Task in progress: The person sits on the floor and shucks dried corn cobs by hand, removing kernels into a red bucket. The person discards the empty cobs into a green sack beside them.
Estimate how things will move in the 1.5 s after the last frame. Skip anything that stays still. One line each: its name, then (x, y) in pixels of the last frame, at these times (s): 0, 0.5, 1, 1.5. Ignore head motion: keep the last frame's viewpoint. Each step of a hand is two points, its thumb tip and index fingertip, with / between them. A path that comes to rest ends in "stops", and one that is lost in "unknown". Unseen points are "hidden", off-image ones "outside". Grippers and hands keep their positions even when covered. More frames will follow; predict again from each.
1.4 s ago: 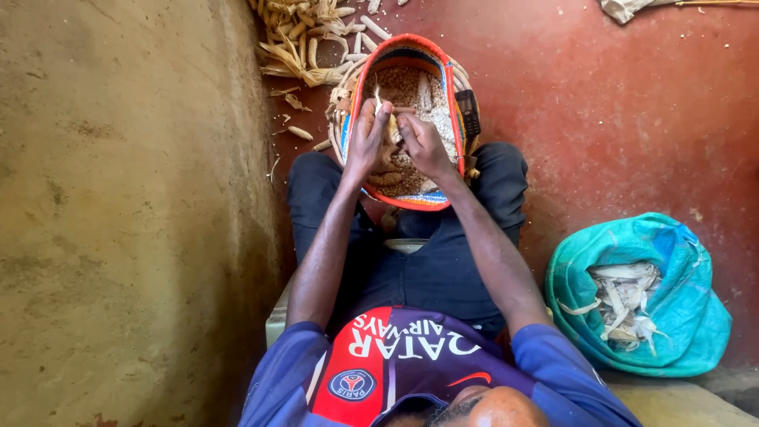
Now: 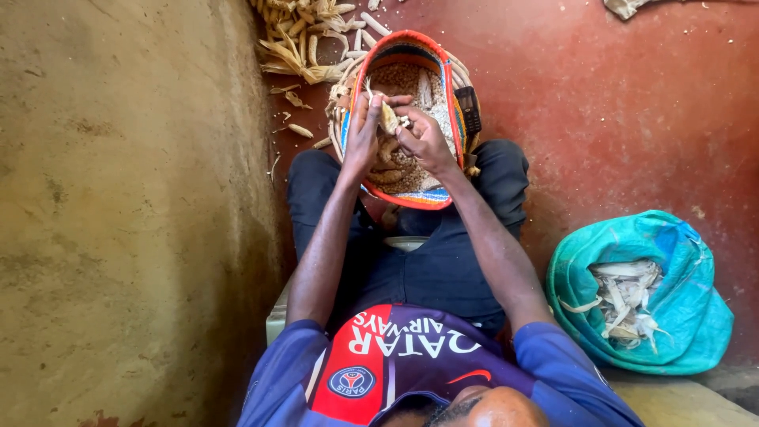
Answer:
dried corn cob: (385, 115) (370, 106) (377, 112) (383, 119)
left hand: (378, 94)/(389, 95) (382, 104)/(381, 97) (399, 109)/(387, 106) (403, 117)/(392, 119)
right hand: (398, 128)/(391, 112) (403, 110)/(408, 110) (402, 113)/(403, 113) (397, 115)/(398, 115)

